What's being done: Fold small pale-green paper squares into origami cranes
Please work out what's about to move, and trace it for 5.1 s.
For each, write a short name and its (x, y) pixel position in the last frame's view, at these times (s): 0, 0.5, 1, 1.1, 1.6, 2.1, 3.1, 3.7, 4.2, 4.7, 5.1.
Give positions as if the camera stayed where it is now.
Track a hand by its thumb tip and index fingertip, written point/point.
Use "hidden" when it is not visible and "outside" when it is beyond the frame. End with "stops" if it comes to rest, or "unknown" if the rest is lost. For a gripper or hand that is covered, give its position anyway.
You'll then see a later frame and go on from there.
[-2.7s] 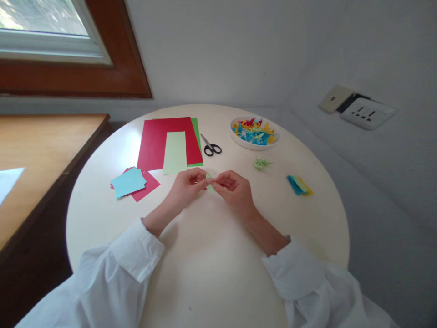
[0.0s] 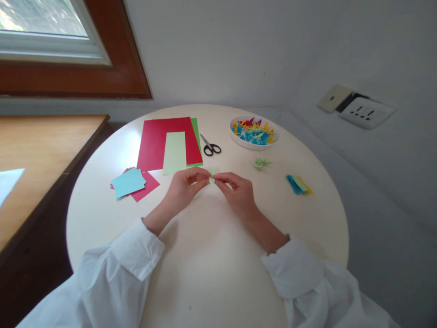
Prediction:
right hand: (216, 181)/(211, 180) (212, 180)/(211, 179) (211, 181)/(214, 181) (211, 182)/(214, 181) (210, 183)/(218, 179) (210, 183)/(214, 178) (212, 180)/(213, 189) (214, 178)/(216, 189) (213, 179)/(213, 171) (211, 183)/(211, 181) (215, 177)/(215, 178)

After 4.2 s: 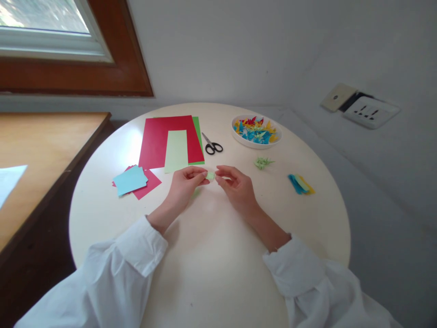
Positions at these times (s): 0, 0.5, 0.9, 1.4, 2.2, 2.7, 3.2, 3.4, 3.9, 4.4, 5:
left hand: (209, 173)/(208, 173) (211, 173)/(210, 175) (218, 180)/(216, 174) (217, 180)/(213, 179) (215, 178)/(210, 180) (217, 179)/(214, 180) (215, 175)/(210, 177) (213, 176)/(210, 177) (215, 177)/(213, 179) (214, 179)/(213, 179) (213, 175)/(213, 178)
right hand: (215, 177)/(215, 170) (213, 181)/(213, 179) (217, 176)/(217, 177) (218, 178)/(215, 178) (217, 176)/(218, 170) (216, 178)/(216, 169) (216, 178)/(220, 173) (215, 179)/(218, 174) (214, 178)/(222, 175) (212, 180)/(214, 176) (214, 177)/(213, 176)

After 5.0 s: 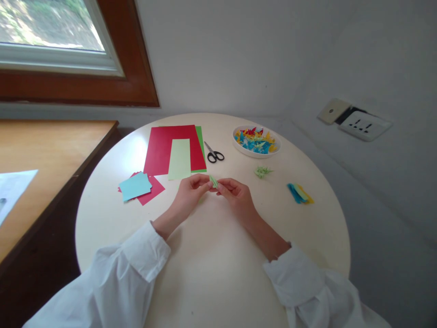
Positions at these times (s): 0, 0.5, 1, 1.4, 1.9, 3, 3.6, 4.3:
left hand: (215, 183)/(215, 186) (215, 184)/(212, 186) (217, 184)/(212, 187) (221, 187)/(220, 187) (220, 191)/(216, 190) (221, 186)/(216, 188) (219, 186)/(214, 190) (217, 186)/(214, 187)

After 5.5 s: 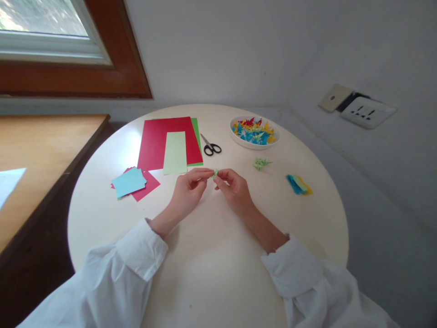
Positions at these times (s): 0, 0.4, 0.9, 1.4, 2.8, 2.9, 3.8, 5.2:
pale-green origami crane: (216, 173) (217, 175) (217, 177) (217, 179) (212, 178) (212, 178) (214, 181) (257, 157)
left hand: (207, 180)/(215, 175) (215, 183)/(220, 178) (211, 183)/(219, 179) (209, 185)/(217, 185) (211, 179)/(207, 183) (211, 179)/(207, 184) (211, 175)/(204, 189) (201, 166)/(192, 181)
right hand: (214, 178)/(214, 178) (214, 182)/(216, 177) (213, 183)/(215, 183) (216, 183)/(217, 186) (219, 179)/(218, 186) (217, 179)/(218, 189) (219, 178)/(221, 191) (263, 155)/(257, 165)

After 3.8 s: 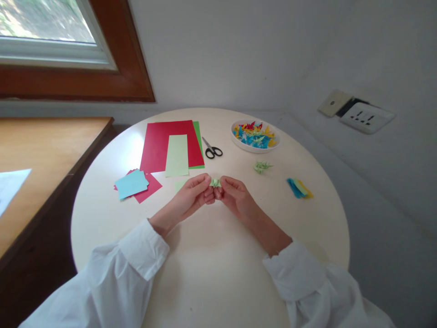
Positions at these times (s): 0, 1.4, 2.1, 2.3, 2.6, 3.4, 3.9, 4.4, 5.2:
pale-green origami crane: (215, 183) (258, 160) (267, 170) stops
small pale-green paper square: (180, 187) (180, 187) (180, 187) (180, 187) (180, 187) (191, 193) (202, 202) (204, 203) (208, 201)
left hand: (213, 178)/(206, 191) (203, 169)/(194, 183) (184, 158)/(172, 174) (179, 157)/(168, 173) (174, 158)/(161, 172) (199, 217)/(205, 200) (200, 212)/(202, 207) (202, 213)/(205, 210) (200, 209)/(204, 209)
right hand: (220, 181)/(223, 194) (264, 158)/(258, 168) (279, 174)/(273, 175) (278, 173)/(274, 176) (288, 167)/(287, 168) (223, 193)/(205, 184) (213, 212)/(204, 208) (208, 209)/(206, 204) (218, 208)/(216, 213)

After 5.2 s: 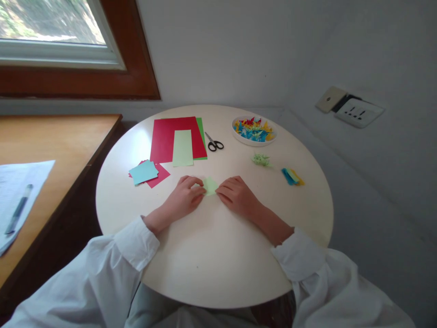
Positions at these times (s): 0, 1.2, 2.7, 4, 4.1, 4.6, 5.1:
left hand: (203, 194)/(206, 195) (201, 195)/(199, 202) (196, 193)/(194, 194) (219, 232)/(217, 206) stops
right hand: (218, 193)/(216, 198) (218, 190)/(219, 193) (209, 188)/(214, 192) stops

